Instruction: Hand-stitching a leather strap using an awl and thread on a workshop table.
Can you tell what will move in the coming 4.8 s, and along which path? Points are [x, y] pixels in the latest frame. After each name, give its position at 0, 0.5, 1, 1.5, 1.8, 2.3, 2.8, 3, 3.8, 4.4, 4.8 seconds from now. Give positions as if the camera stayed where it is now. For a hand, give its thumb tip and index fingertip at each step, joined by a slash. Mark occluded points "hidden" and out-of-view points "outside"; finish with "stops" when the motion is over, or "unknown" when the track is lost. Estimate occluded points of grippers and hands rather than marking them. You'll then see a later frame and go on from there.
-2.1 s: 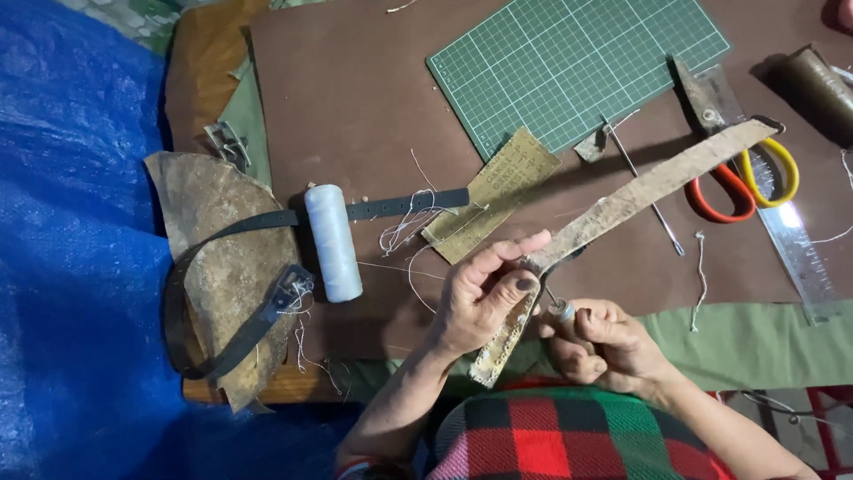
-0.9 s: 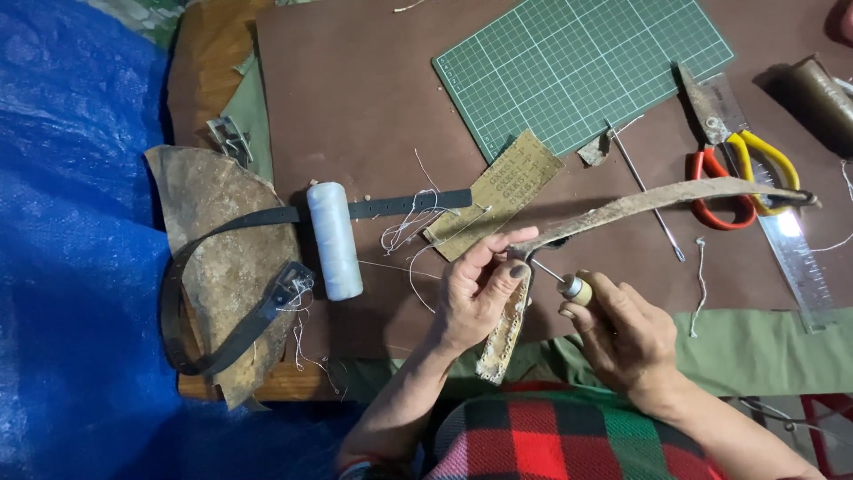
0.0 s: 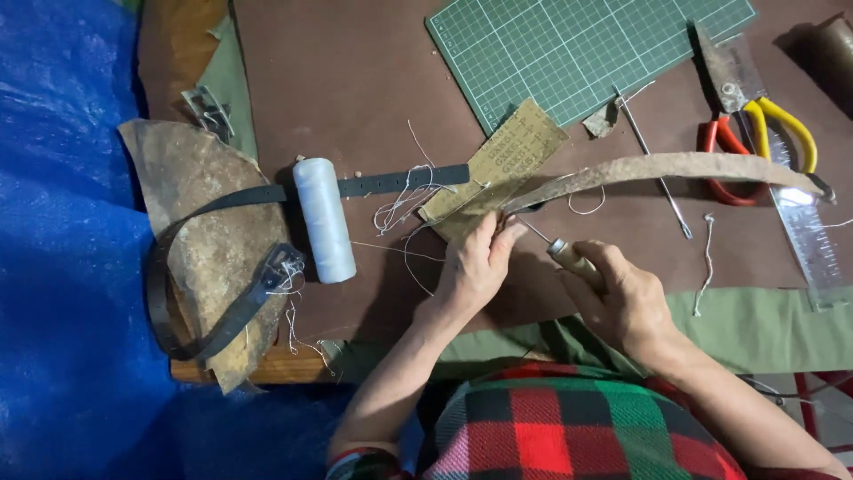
long tan leather strap with buckle: [621, 169] [630, 186] [622, 173] [634, 172] [633, 169] [658, 172] [637, 190] [637, 199] [611, 183] [622, 187] [636, 209]
wooden-handled awl: [569, 257] [591, 272] [573, 232] [538, 174] [534, 174] [590, 201] [543, 282] [541, 282] [549, 281] [559, 276] [577, 298]
looped white stitching thread: [585, 201] [558, 185] [553, 180] [585, 172] [586, 171] [546, 185] [557, 177] [553, 176] [545, 183] stops
left hand: [518, 230]/[502, 216] [514, 248]/[512, 272] [515, 243]/[515, 267] [512, 244]/[514, 266] [516, 240]/[508, 269] [513, 251]/[504, 276] [505, 237]/[502, 215] [514, 248]/[507, 227] [475, 227]/[497, 248] [486, 228]/[515, 223] [530, 288]/[547, 244]
right hand: [566, 274]/[577, 246] [595, 297]/[588, 268] [584, 250]/[579, 214] [494, 180]/[499, 187] [495, 162]/[508, 181] [591, 157]/[582, 183] [540, 303]/[554, 259] [538, 305]/[548, 267] [559, 286]/[552, 274] [559, 289]/[553, 266] [600, 301]/[567, 291]

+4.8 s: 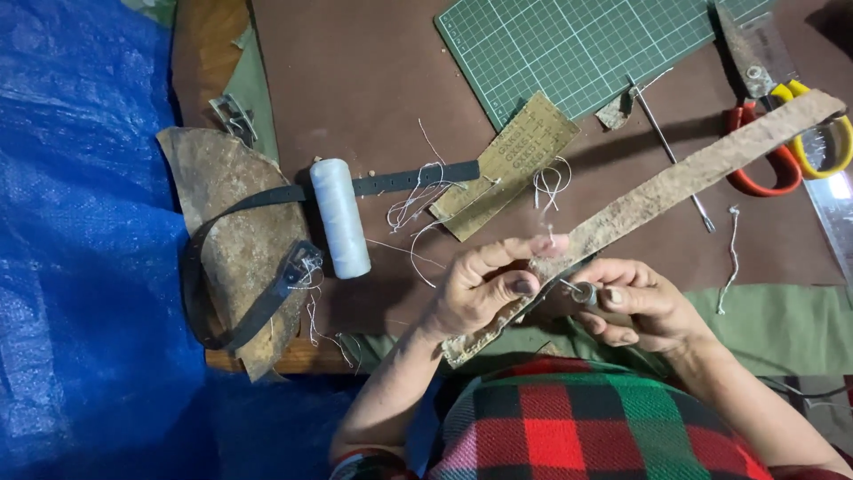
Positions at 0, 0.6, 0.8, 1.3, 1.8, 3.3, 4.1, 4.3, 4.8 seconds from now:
long tan leather strap with buckle: [640, 204] [637, 206] [635, 225] [636, 233] [630, 238] [628, 247] [614, 239] [609, 253] [612, 255]
wooden-handled awl: [585, 295] [581, 308] [573, 305] [563, 309] [565, 308] [567, 301] [552, 281] [543, 280] [540, 273]
left hand: [532, 285]/[550, 241] [532, 291]/[561, 252] [537, 288]/[559, 258] [526, 287]/[554, 255] [522, 268]/[543, 245] [515, 252]/[546, 235] [499, 237]/[527, 225] [493, 239]/[521, 227] [491, 226]/[519, 214]
right hand: [609, 298]/[576, 288] [597, 316]/[572, 304] [592, 318]/[580, 300] [581, 317]/[571, 303] [580, 298]/[555, 302] [574, 287]/[546, 281] [540, 292]/[540, 260] [539, 281]/[527, 266] [525, 273]/[521, 251]

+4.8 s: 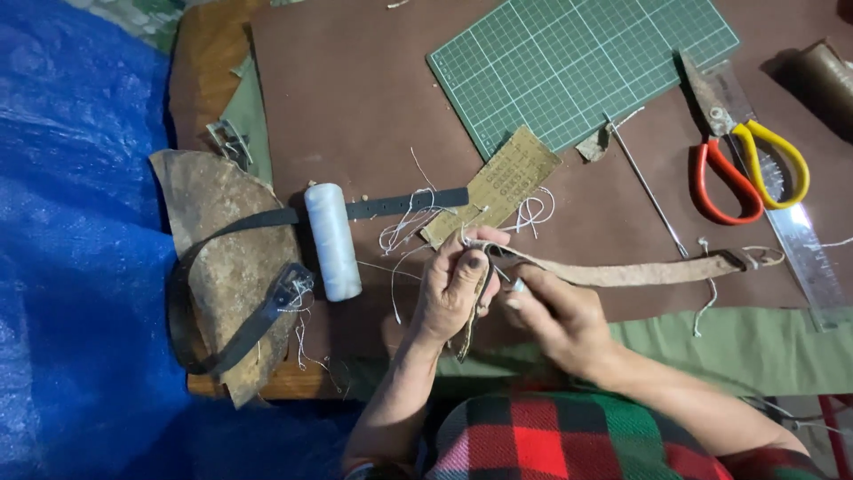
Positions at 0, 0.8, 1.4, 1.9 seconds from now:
long tan leather strap with buckle: [592, 276] [583, 268] [595, 272] [585, 228]
wooden-handled awl: [525, 293] [524, 302] [543, 285] [513, 302]
left hand: [478, 248]/[504, 237] [477, 258]/[503, 248] [484, 255]/[496, 225] [461, 252]/[457, 238]
right hand: [511, 293]/[506, 272] [527, 288]/[507, 296] [536, 296]/[529, 260] [559, 283]/[542, 267]

